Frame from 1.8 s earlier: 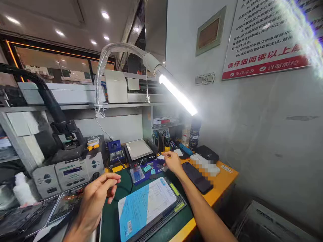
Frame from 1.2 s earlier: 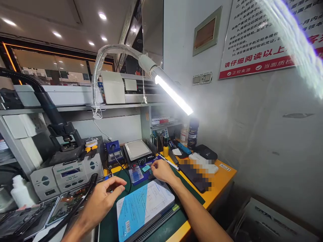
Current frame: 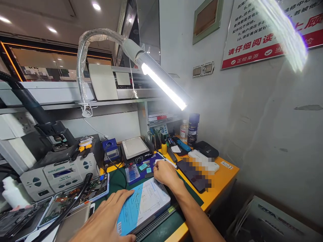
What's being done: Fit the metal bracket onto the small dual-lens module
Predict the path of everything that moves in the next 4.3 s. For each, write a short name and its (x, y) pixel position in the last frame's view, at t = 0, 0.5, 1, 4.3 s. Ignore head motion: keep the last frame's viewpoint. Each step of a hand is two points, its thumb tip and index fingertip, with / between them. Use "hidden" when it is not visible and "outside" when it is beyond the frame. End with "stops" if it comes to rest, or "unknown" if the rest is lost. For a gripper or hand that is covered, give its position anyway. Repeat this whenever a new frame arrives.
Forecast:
left hand: (128, 237)/(133, 193) outside/(127, 196) outside/(126, 195) (21, 215)/(19, 206)
right hand: (154, 170)/(156, 166) (148, 173)/(149, 170) (146, 173)/(149, 173) (144, 178)/(147, 176)

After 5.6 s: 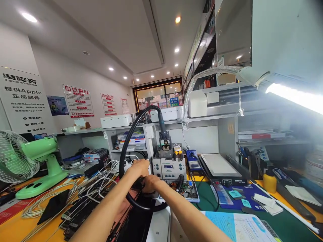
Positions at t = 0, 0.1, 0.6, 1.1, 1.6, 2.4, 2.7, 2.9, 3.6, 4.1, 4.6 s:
small dual-lens camera module: hidden hidden hidden (180, 186) (213, 201) (231, 229) (231, 232) (232, 234) (233, 232) (231, 225) (229, 219)
right hand: (142, 190)/(143, 186) (141, 190)/(143, 186) (148, 187)/(148, 182) (182, 189)/(181, 182) (219, 209)/(216, 198) outside/(238, 228) outside/(237, 231) outside/(238, 233) outside/(238, 229) (241, 235)/(235, 221) (236, 223)/(229, 214)

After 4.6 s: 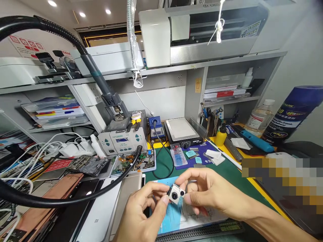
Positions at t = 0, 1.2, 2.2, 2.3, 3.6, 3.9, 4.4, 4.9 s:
left hand: (168, 195)/(170, 193) (171, 195)/(171, 197) (171, 205)/(172, 213) (171, 204)/(171, 213) (167, 189)/(166, 207) (166, 186)/(165, 207) (168, 189)/(169, 202) (179, 208)/(175, 190)
right hand: (182, 200)/(177, 187) (178, 183)/(178, 187) (178, 188)/(178, 190) (178, 188)/(178, 190) (180, 190)/(175, 192) (179, 187)/(179, 195) (180, 183)/(182, 194) (182, 190)/(183, 203)

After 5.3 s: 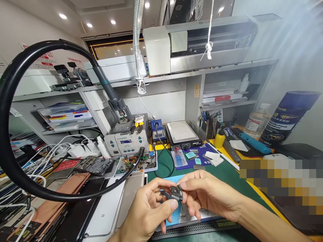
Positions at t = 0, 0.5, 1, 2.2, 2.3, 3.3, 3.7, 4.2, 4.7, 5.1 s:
small dual-lens camera module: (176, 193) (173, 191) (171, 188) (170, 191) (170, 189) (173, 190) (175, 190) (175, 189) (174, 191) (174, 192)
left hand: (180, 201)/(176, 189) (177, 193)/(172, 192) (175, 191)/(170, 191) (170, 195)/(171, 191) (171, 194)/(170, 192) (171, 197)/(174, 184) (171, 199)/(177, 182) (172, 196)/(176, 182) (170, 198)/(177, 182) (169, 200)/(176, 183)
right hand: (179, 184)/(182, 199) (176, 191)/(180, 209) (174, 191)/(174, 196) (182, 197)/(172, 196) (179, 194)/(173, 198) (174, 184)/(179, 197) (179, 183)/(181, 197) (180, 182)/(182, 197) (178, 186)/(182, 194) (179, 185)/(185, 196)

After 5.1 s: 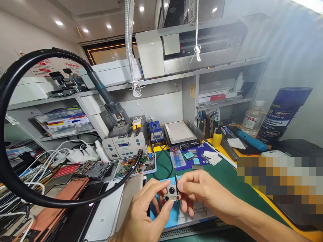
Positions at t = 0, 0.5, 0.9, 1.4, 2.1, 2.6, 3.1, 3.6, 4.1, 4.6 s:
left hand: (167, 201)/(173, 184) (166, 199)/(171, 185) (167, 198)/(172, 184) (168, 200)/(170, 182) (167, 193)/(171, 190) (165, 191)/(171, 207) (167, 190)/(171, 210) (173, 194)/(171, 191) (170, 192)/(166, 183) (167, 197)/(166, 189)
right hand: (175, 186)/(181, 197) (175, 185)/(179, 196) (174, 183)/(179, 196) (174, 183)/(179, 195) (181, 191)/(177, 184) (179, 191)/(176, 194) (174, 193)/(179, 194) (176, 192)/(182, 194) (171, 191)/(179, 195) (175, 190)/(180, 198)

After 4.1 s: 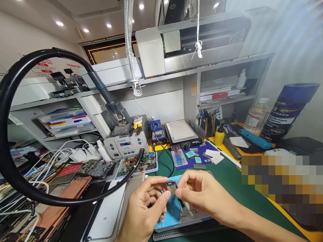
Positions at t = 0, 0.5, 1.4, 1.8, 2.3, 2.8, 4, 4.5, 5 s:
small dual-lens camera module: (171, 188) (172, 189) (170, 193) (169, 191) (168, 191) (169, 190) (170, 200) (173, 197) (174, 196)
left hand: (172, 191)/(167, 182) (169, 196)/(168, 189) (166, 196)/(164, 193) (165, 196)/(163, 188) (163, 196)/(164, 189) (164, 194)/(163, 188) (157, 204)/(166, 209) (165, 207)/(171, 204) (172, 200)/(170, 188)
right hand: (172, 190)/(181, 194) (177, 189)/(182, 197) (179, 194)/(180, 201) (177, 191)/(184, 200) (178, 188)/(186, 198) (178, 186)/(185, 198) (176, 205)/(184, 213) (180, 198)/(186, 208) (180, 195)/(186, 209)

